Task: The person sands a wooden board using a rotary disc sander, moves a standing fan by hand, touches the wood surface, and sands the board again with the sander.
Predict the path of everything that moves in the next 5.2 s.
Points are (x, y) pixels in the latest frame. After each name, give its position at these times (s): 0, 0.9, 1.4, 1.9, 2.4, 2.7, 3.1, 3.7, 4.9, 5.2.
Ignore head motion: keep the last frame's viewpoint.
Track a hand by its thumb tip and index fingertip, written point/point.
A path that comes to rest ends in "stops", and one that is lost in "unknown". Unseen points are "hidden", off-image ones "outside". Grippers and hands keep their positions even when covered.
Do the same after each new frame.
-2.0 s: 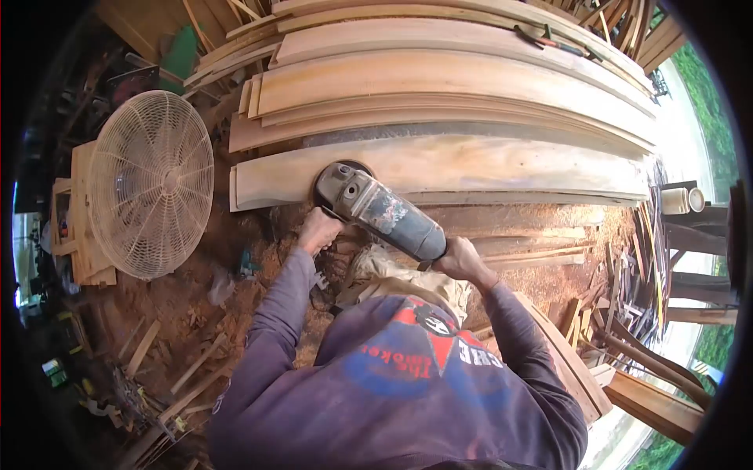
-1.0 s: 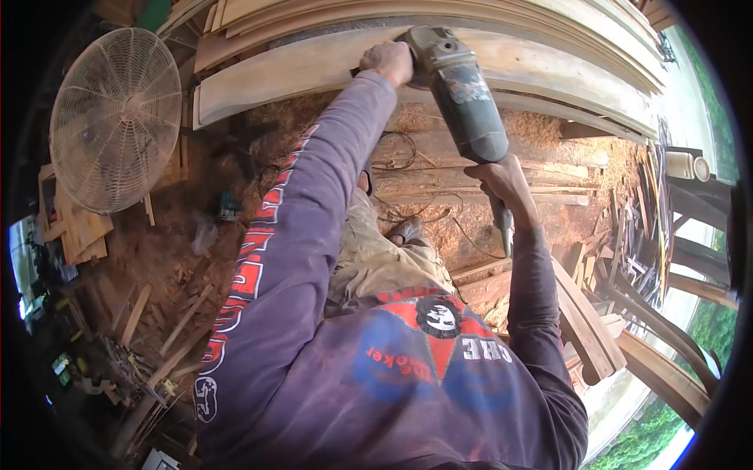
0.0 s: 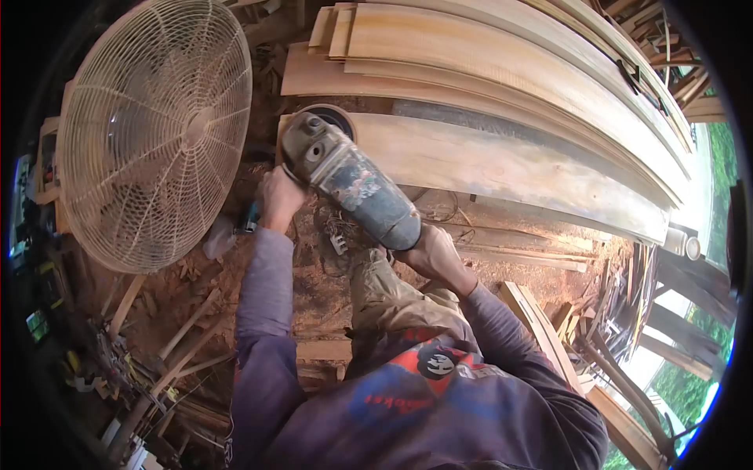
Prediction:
rotary disc sander: (351, 182) (577, 225) (631, 253) (593, 251) (619, 250) (644, 263) (662, 270) (669, 265) (613, 232) (645, 242)
left hand: (308, 178)/(295, 176) (553, 198)/(547, 194) (624, 223)/(622, 223) (587, 234)/(579, 228) (613, 230)/(608, 223) (642, 245)/(640, 238) (664, 253)/(661, 244) (667, 242)/(665, 240) (606, 223)/(597, 220) (638, 227)/(633, 224)
right hand: (401, 248)/(409, 243) (563, 290)/(563, 284) (611, 296)/(609, 299) (587, 302)/(585, 296) (610, 294)/(608, 290) (631, 301)/(629, 298) (649, 298)/(648, 298) (654, 292)/(654, 293) (616, 278)/(614, 273) (636, 284)/(635, 280)

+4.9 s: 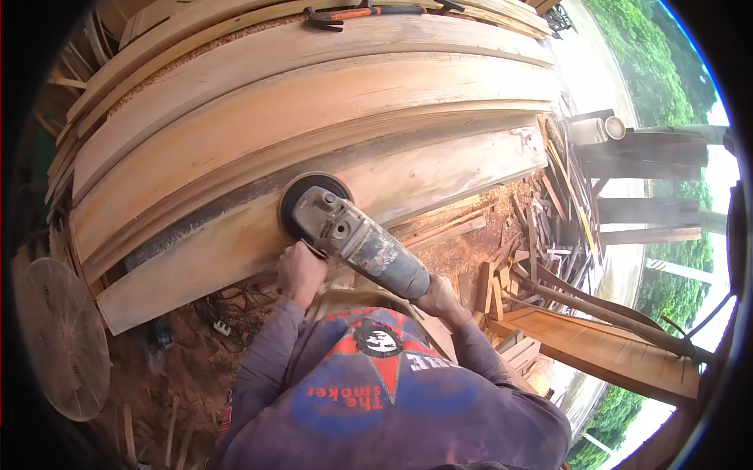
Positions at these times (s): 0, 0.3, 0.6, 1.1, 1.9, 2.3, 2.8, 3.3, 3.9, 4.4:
rotary disc sander: (362, 243) (455, 211) (512, 195) (545, 178) (537, 191) (451, 224) (283, 277) (221, 288) (372, 247) (200, 293)
left hand: (322, 253)/(311, 255) (416, 206)/(409, 205) (485, 181)/(476, 178) (525, 160)/(521, 157) (515, 172)/(514, 172) (415, 234)/(406, 232) (247, 300)/(243, 299) (194, 301)/(189, 303) (314, 252)/(310, 250) (178, 320)/(179, 319)
right hand: (407, 293)/(410, 281) (468, 273)/(470, 263) (513, 251)/(513, 244) (541, 230)/(542, 231) (526, 248)/(527, 246) (476, 271)/(482, 268) (336, 314)/(342, 305) (276, 314)/(279, 298) (397, 309)/(407, 300) (250, 322)/(260, 305)

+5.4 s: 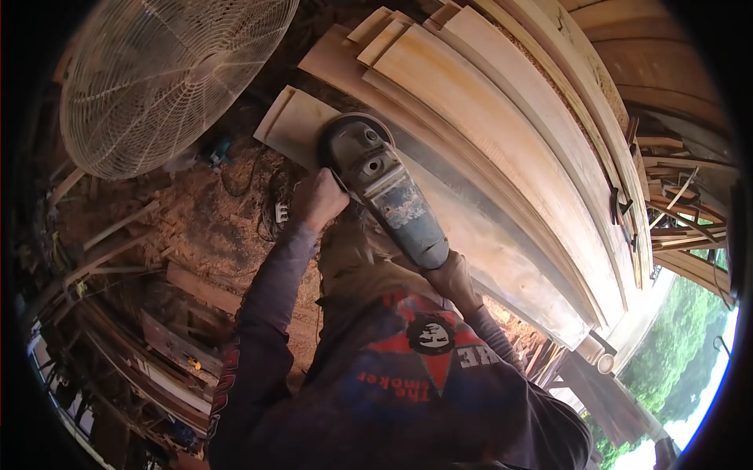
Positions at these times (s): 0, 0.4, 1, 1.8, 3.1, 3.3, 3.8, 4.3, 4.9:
rotary disc sander: (394, 200) (441, 251) (493, 314) (538, 349) (357, 279) (329, 304) (345, 319) (339, 306) (342, 321)
long pale wooden board: (468, 229) (468, 229) (468, 229) (468, 229) (468, 229) (468, 229) (455, 220) (497, 205) (506, 212)
left hand: (342, 190)/(330, 183) (399, 237)/(389, 231) (483, 289)/(481, 279) (543, 325)/(542, 320) (321, 312)/(316, 320) (317, 344)/(315, 352) (338, 359)/(342, 360) (339, 344)/(339, 345) (343, 354)/(343, 359)
right hand: (422, 262)/(430, 257) (446, 306)/(453, 300) (465, 353)/(468, 348) (499, 371)/(496, 374) (421, 297)/(420, 283) (453, 286)/(456, 261) (491, 281)/(494, 254) (524, 275)/(528, 253) (535, 260)/(550, 264)

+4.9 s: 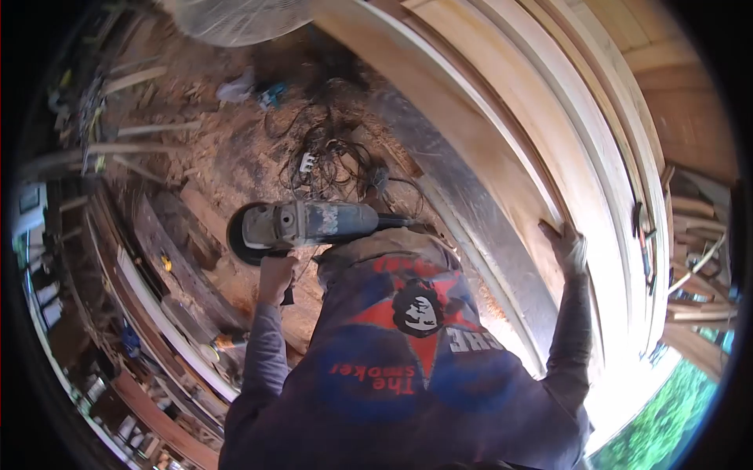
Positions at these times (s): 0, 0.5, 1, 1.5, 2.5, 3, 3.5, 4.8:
rotary disc sander: (311, 222) (324, 218) (324, 214) (321, 210) (310, 215) (312, 214) (319, 208) (301, 219)
long pale wooden board: (524, 206) (496, 222) (508, 249) (497, 254) (477, 219) (481, 217) (496, 246) (483, 213)
left hand: (297, 262)/(295, 268) (301, 254)/(293, 258) (285, 250)/(275, 252) (281, 246)/(273, 249) (288, 249)/(282, 255) (288, 252)/(282, 257) (280, 242)/(272, 246) (280, 257)/(273, 257)
right hand: (544, 225)/(561, 237) (519, 236)/(535, 239) (544, 293)/(560, 291) (532, 283)/(547, 297) (540, 270)/(548, 284) (550, 266)/(553, 276) (552, 276)/(552, 291) (428, 179)/(459, 125)

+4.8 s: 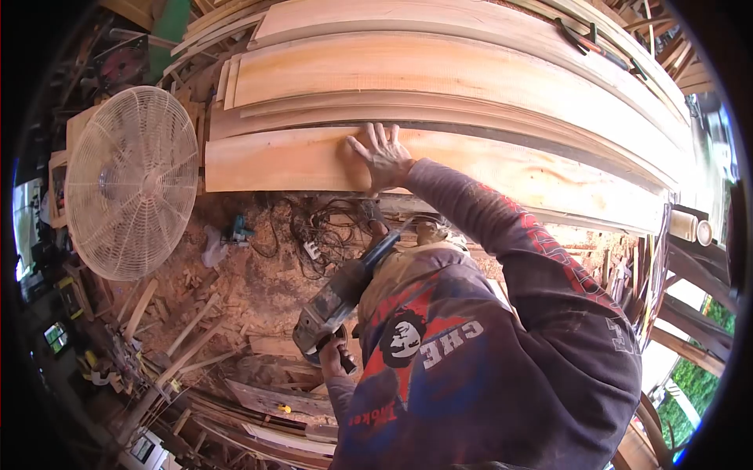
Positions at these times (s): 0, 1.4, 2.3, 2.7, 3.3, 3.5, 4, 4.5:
rotary disc sander: (331, 302) (361, 260) (522, 227) (592, 250) (596, 240) (562, 233) (533, 227) (567, 236)
long pale wooden board: (447, 164) (428, 200) stops
left hand: (342, 339)/(337, 344) (355, 302)/(352, 312) (501, 210)/(485, 207) (583, 226)/(572, 222) (582, 202)/(579, 203) (539, 199)/(537, 196) (502, 192)/(498, 186) (542, 204)/(540, 202)
right hand: (374, 196)/(351, 139) (421, 276)/(412, 260) (533, 288)/(535, 282) (582, 298)/(583, 294) (571, 293)/(571, 293) (544, 292)/(544, 289) (517, 288)/(520, 286) (549, 297)/(551, 293)

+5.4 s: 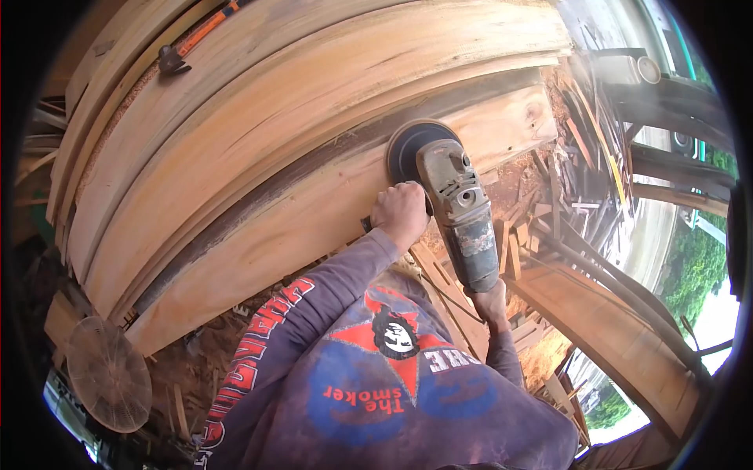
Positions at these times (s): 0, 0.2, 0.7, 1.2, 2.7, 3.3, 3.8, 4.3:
rotary disc sander: (465, 219) (489, 207) (539, 176) (564, 161) (523, 198) (403, 263) (340, 294) (435, 244)
left hand: (416, 209)/(409, 201) (446, 188)/(441, 184) (507, 143)/(502, 143) (539, 125)/(535, 124) (497, 160)/(494, 160) (352, 240)/(349, 235) (292, 291)/(286, 282) (391, 236)/(381, 229)
right hand: (466, 285)/(469, 277) (484, 275)/(487, 269) (522, 243)/(525, 239) (547, 225)/(548, 225) (497, 266)/(499, 266) (397, 326)/(406, 315) (358, 346)/(363, 336) (440, 306)/(444, 296)

